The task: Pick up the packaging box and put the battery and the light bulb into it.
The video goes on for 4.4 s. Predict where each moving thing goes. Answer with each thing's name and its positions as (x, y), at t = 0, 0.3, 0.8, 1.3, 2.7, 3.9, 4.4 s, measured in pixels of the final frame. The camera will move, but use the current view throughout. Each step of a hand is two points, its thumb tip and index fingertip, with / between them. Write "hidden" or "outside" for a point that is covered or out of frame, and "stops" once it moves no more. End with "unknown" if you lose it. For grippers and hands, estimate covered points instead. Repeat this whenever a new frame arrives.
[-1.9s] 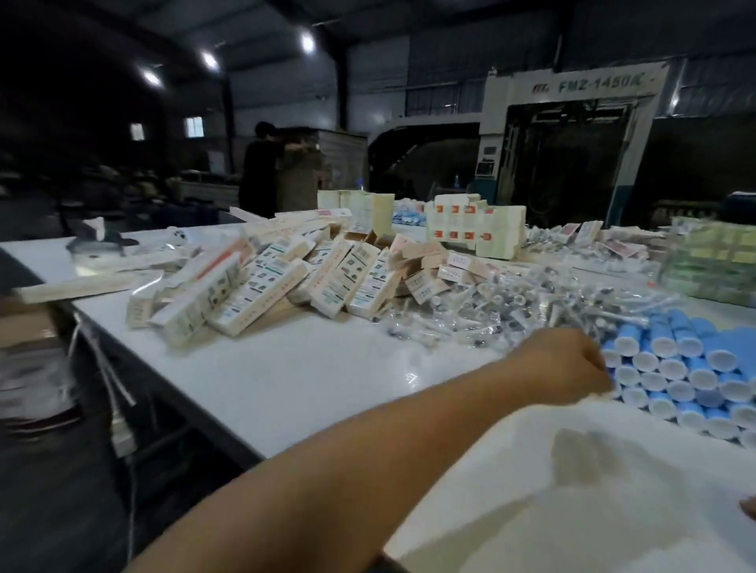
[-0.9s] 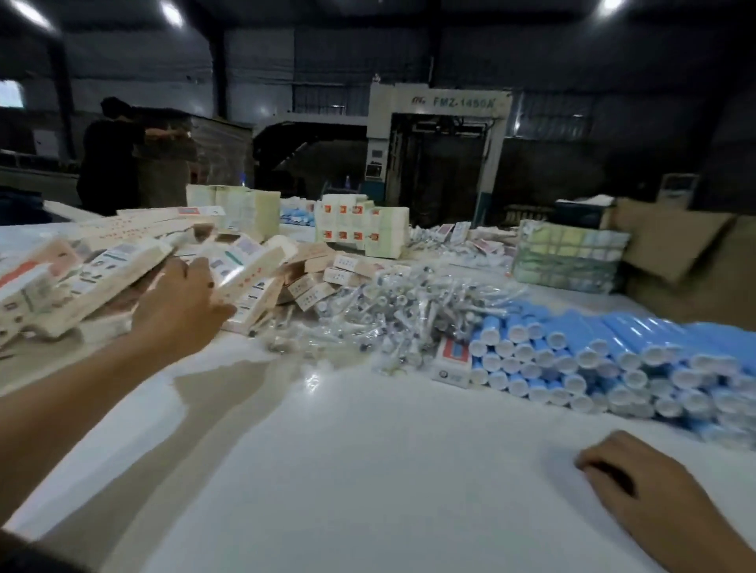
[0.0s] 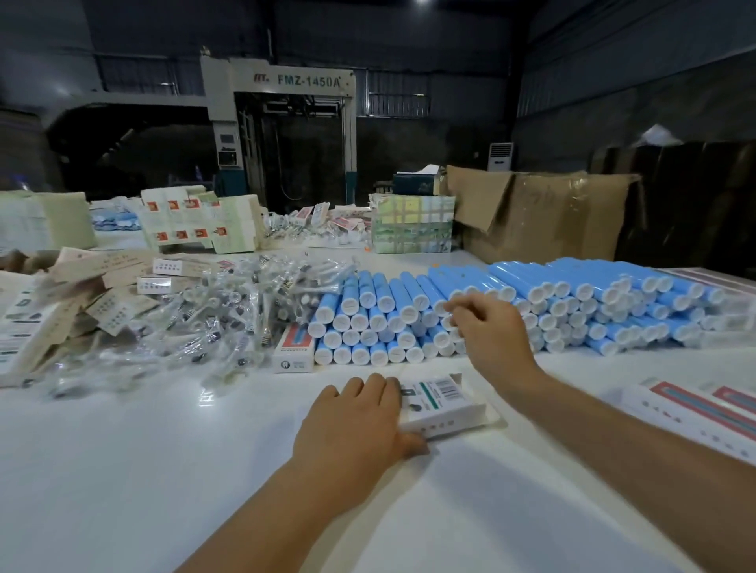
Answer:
white printed packaging box: (404, 413) (398, 416) (405, 419) (402, 413) (403, 396) hidden (415, 403)
blue cylindrical battery with white cap: hidden hidden (411, 292) (456, 277) hidden hidden hidden
left hand: (430, 432)/(397, 375) (422, 424)/(397, 377) (427, 429)/(394, 381) (428, 430)/(398, 375) (428, 408)/(398, 352) unknown
right hand: (458, 308)/(440, 309) (394, 267)/(395, 273) (387, 284)/(392, 281) (461, 254)/(482, 216) (500, 366)/(486, 363) unknown

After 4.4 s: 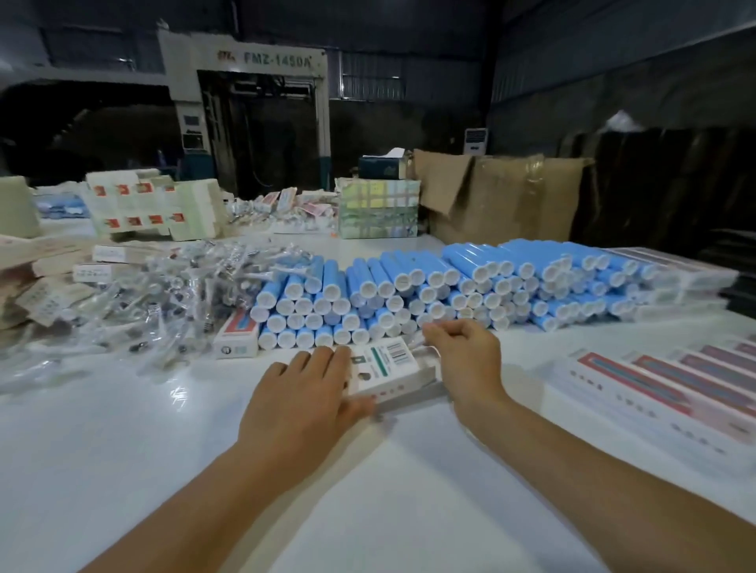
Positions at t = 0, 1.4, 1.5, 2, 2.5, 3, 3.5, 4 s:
white printed packaging box: (352, 380) (328, 387) (330, 388) (346, 380) (339, 389) (335, 384) (339, 392) (316, 389)
left hand: (373, 394)/(351, 340) (371, 392)/(344, 334) (372, 392)/(343, 334) (380, 379)/(346, 323) (390, 400)/(349, 340) (369, 402)/(334, 350) (381, 394)/(349, 330) (367, 384)/(333, 328)
right hand: (424, 325)/(426, 341) (398, 357)/(392, 345) (401, 356)/(392, 365) (406, 321)/(387, 335) (398, 335)/(381, 348) (412, 339)/(388, 329) (407, 344)/(381, 339) (403, 350)/(407, 372)

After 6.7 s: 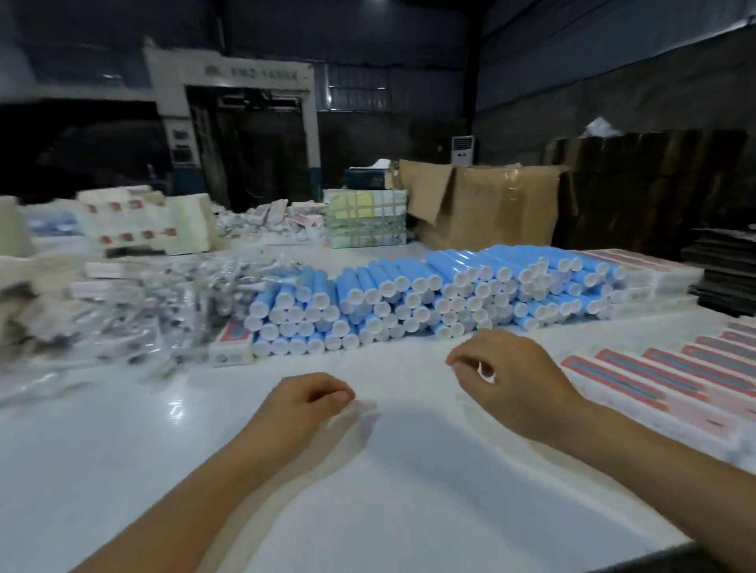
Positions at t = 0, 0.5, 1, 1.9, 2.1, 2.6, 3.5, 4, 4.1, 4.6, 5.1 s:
white printed packaging box: hidden hidden hidden hidden (210, 301) (325, 375) (321, 398) (317, 394) (316, 391) (309, 380) (308, 383)
blue cylindrical battery with white cap: hidden hidden hidden hidden hidden hidden (299, 282) (339, 250) (367, 252) (421, 327) hidden

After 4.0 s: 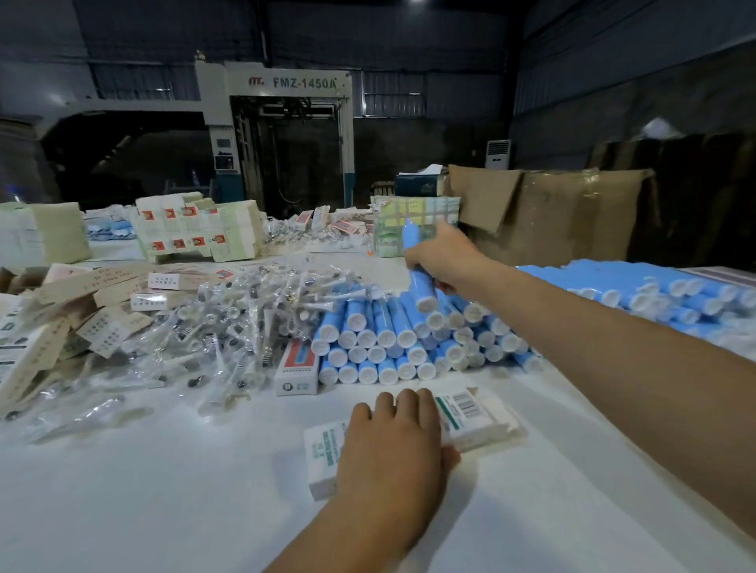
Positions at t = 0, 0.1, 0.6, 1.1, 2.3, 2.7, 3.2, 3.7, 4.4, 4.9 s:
white printed packaging box: (404, 439) (404, 437) (399, 425) (396, 427) (393, 427) (408, 424) (391, 408) (396, 420) (406, 431) (418, 425)
blue cylindrical battery with white cap: (417, 267) (456, 272) (522, 363) hidden hidden hidden hidden hidden hidden hidden
small white bulb in clear wrapper: hidden hidden hidden hidden (486, 275) (502, 372) hidden hidden hidden hidden
left hand: (457, 436)/(425, 388) (459, 436)/(426, 386) (459, 422)/(421, 362) (456, 428)/(414, 364) (450, 426)/(417, 369) (471, 425)/(428, 357) (445, 402)/(403, 343) (457, 413)/(417, 349) (470, 422)/(427, 358) (484, 440)/(433, 375)
right hand: (412, 262)/(423, 235) (454, 268)/(469, 222) (534, 341)/(594, 308) (519, 332)/(508, 349) (489, 267)/(479, 225) (515, 361)/(519, 351) (516, 371)/(508, 378) (491, 390)/(479, 361) (482, 387)/(476, 394) (480, 384)/(474, 380)

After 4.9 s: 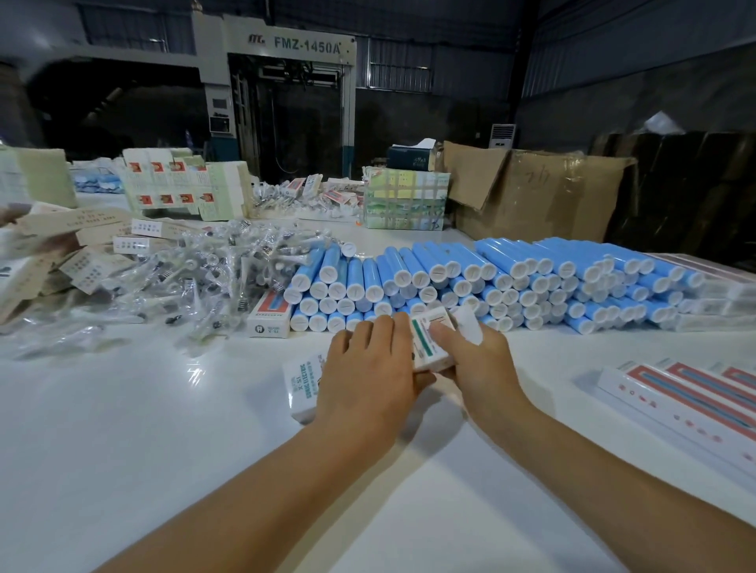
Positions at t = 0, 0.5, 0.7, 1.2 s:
left hand: (429, 377)/(389, 320) (413, 388)/(380, 333) (410, 392)/(379, 332) (406, 378)/(370, 327)
right hand: (431, 329)/(425, 326) (442, 320)/(421, 313) (443, 322)/(426, 305) (437, 330)/(428, 318)

